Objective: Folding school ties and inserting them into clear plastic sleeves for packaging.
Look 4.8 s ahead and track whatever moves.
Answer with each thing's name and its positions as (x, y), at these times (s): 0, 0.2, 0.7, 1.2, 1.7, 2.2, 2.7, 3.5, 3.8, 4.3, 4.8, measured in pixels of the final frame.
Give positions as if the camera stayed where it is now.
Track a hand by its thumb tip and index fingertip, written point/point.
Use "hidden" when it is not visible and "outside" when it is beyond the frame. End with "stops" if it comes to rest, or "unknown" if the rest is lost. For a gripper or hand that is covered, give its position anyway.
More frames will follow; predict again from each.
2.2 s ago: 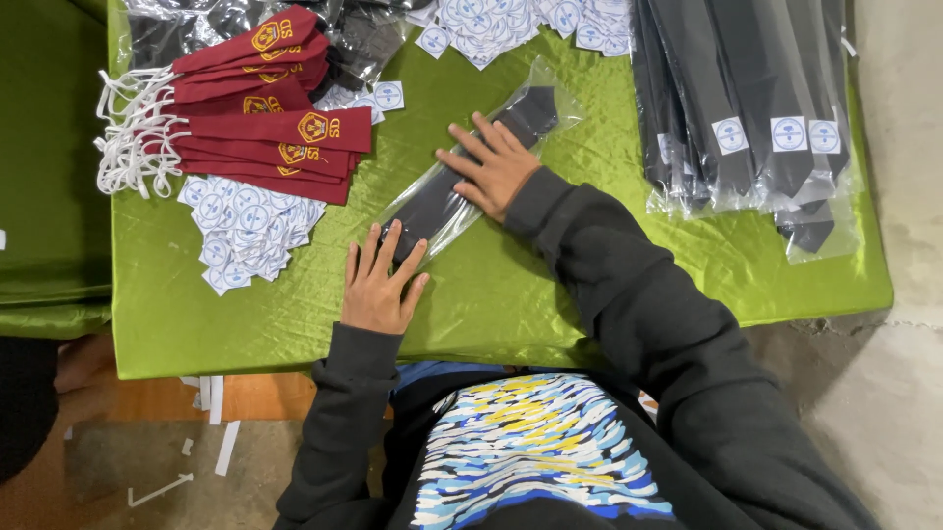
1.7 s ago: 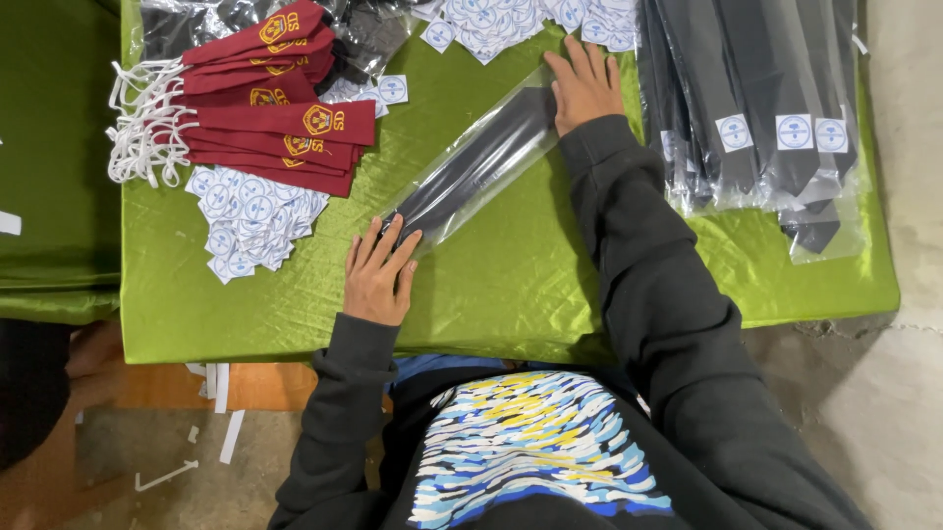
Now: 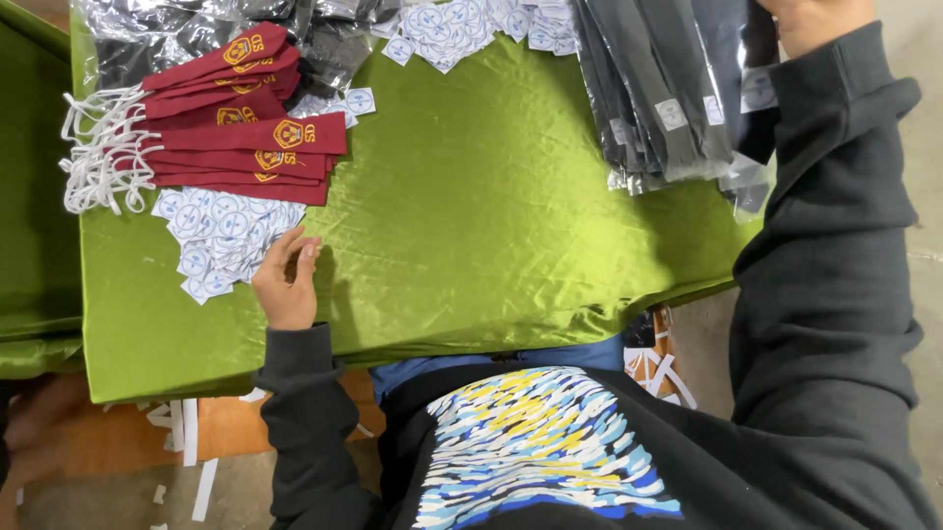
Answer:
black tie in clear plastic sleeve: (751, 62) (692, 64) (678, 56) stops
red school tie with gold emblem and white elastic: (256, 137) (256, 137) (256, 137) (256, 137) (252, 139) (278, 131) (447, 136) (457, 121) (440, 159) (469, 108) (467, 127)
left hand: (309, 247)/(300, 230) (307, 249)/(299, 232) (312, 245)/(306, 230) (318, 234)/(309, 220) (345, 156)/(321, 139) (337, 135)/(337, 131) (433, 158)/(420, 118) (370, 134)/(376, 111) (487, 139)/(489, 137) (297, 115)/(308, 135) (444, 133)/(442, 100)
right hand: outside/(766, 9) (729, 18)/outside (583, 89)/(587, 53) (464, 137)/(460, 113) (464, 134)/(461, 115) (464, 125)/(461, 122) (490, 105)/(489, 117) (518, 97)/(520, 80) (491, 133)/(484, 135) (540, 80)/(541, 81) (470, 137)/(458, 99)

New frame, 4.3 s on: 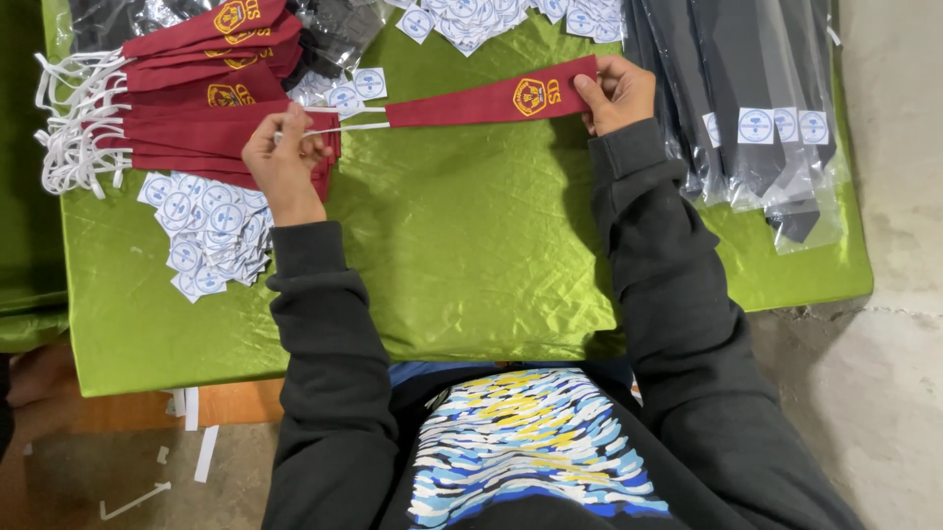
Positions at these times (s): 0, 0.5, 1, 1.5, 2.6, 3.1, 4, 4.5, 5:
red school tie with gold emblem and white elastic: (495, 103) (492, 124) (486, 128) (486, 127) (501, 92) (503, 86) (497, 125) stops
left hand: (299, 104)/(311, 128) (465, 131)/(464, 93) (455, 137)/(453, 95) (429, 146)/(422, 110) (328, 117)/(341, 112) (247, 112)/(243, 96) (494, 166)/(451, 109) (492, 159)/(477, 109) (430, 141)/(427, 114)
right hand: (578, 72)/(579, 72) (492, 132)/(483, 91) (523, 117)/(514, 74) (534, 113)/(548, 82) (584, 69)/(585, 71) (600, 72)/(584, 67) (487, 149)/(491, 101) (485, 149)/(482, 106) (510, 141)/(513, 98)

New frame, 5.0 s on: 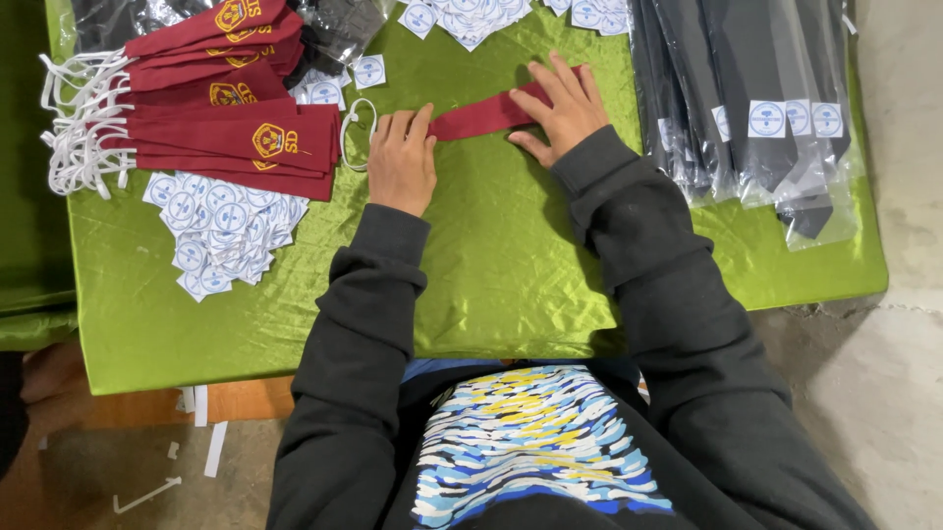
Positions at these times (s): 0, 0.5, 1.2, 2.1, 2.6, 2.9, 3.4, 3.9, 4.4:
red school tie with gold emblem and white elastic: (494, 113) (504, 118) (511, 116) (558, 126) (524, 158) (502, 164) (446, 175) (456, 187) (501, 164)
left hand: (429, 136)/(426, 108) (455, 145)/(468, 127) (463, 147)/(446, 155) (320, 104)/(323, 95) (382, 110)/(344, 74) (435, 128)/(452, 92) (440, 121)/(457, 114) (473, 144)/(484, 149) (503, 173)/(519, 185)
right hand: (511, 135)/(513, 91) (478, 155)/(476, 119) (477, 149)/(486, 105) (549, 102)/(556, 139) (514, 146)/(497, 147) (495, 148)/(477, 145) (485, 124)/(472, 105) (451, 110)/(446, 109) (518, 64)/(518, 58)

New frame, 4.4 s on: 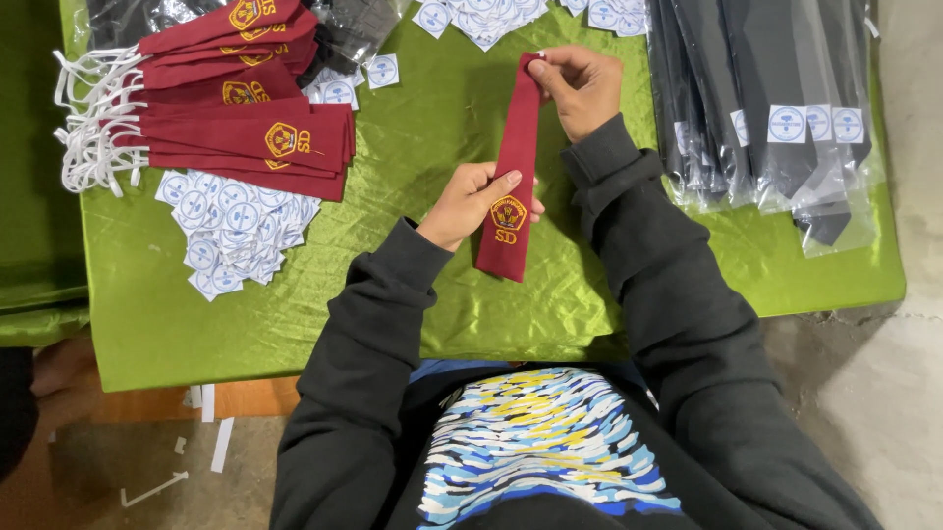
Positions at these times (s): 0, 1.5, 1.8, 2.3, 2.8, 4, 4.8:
red school tie with gold emblem and white elastic: (516, 165) (516, 171) (520, 179) (513, 179) (504, 182) (502, 182) (495, 183)
left hand: (519, 174)/(534, 187) (548, 244)/(530, 182) (542, 345)/(536, 288) (505, 112)/(496, 65) (504, 95)/(522, 102) (504, 96)/(504, 99) (508, 114)/(507, 86)
right hand: (534, 64)/(535, 58) (515, 120)/(508, 85) (517, 119)/(511, 88) (507, 85)/(512, 86) (525, 71)/(524, 68) (522, 89)/(520, 73) (514, 98)/(510, 102)

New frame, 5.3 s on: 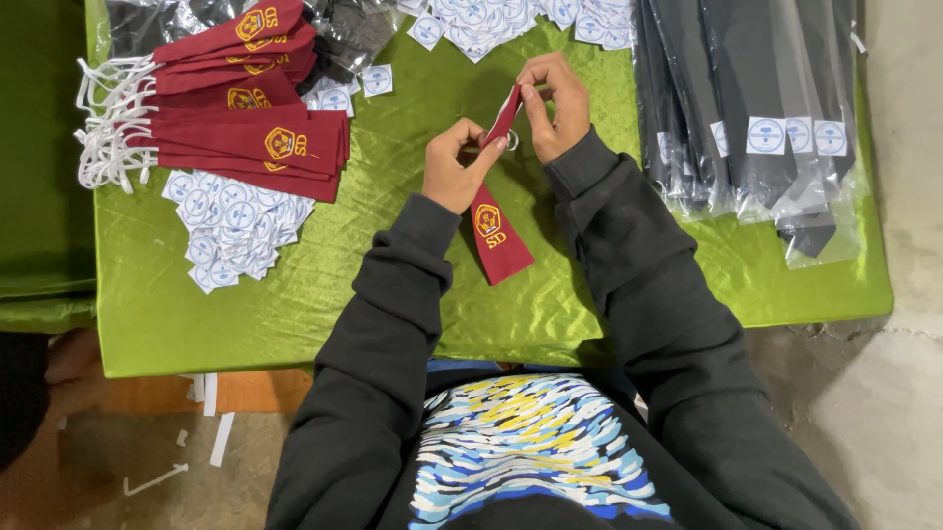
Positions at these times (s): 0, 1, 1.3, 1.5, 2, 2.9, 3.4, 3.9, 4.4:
red school tie with gold emblem and white elastic: (480, 183) (510, 189) (510, 193) (504, 189) (510, 193) (517, 185) (518, 186) (535, 181) (536, 177)
left hand: (504, 141)/(482, 155) (508, 218)/(506, 217) (510, 225)/(493, 231) (498, 218)/(478, 223) (497, 226)/(495, 222) (492, 226)/(496, 210) (515, 195)/(498, 172) (513, 191)/(529, 186) (520, 192)/(539, 182)
right hand: (526, 82)/(521, 89) (527, 81)/(518, 86) (525, 77)/(517, 86) (528, 77)/(518, 92) (520, 80)/(516, 91) (498, 84)/(503, 86) (498, 82)/(505, 84) (506, 70)/(515, 71) (515, 64)/(525, 64)

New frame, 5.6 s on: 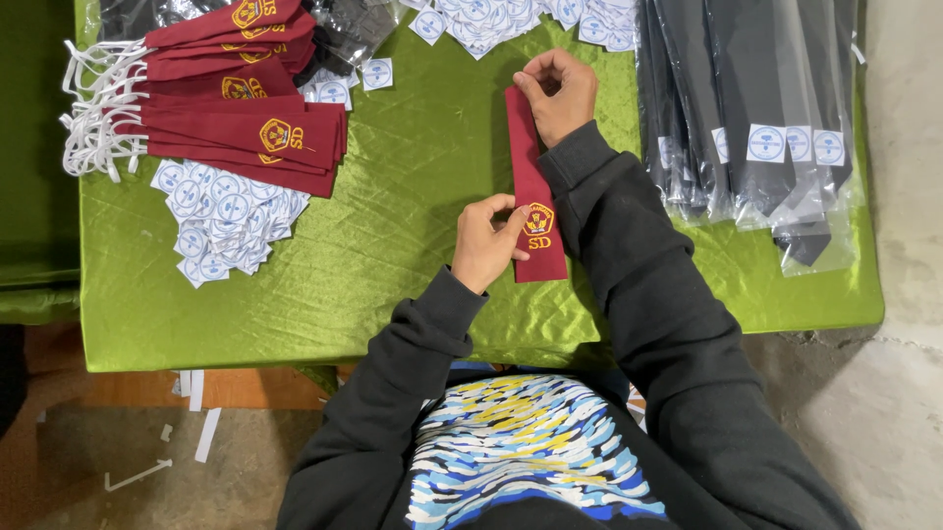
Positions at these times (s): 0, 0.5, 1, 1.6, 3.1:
left hand: (531, 208)/(527, 211) (521, 214)/(512, 211) (501, 207)/(491, 182) (533, 222)/(533, 182) (523, 310)/(513, 306)

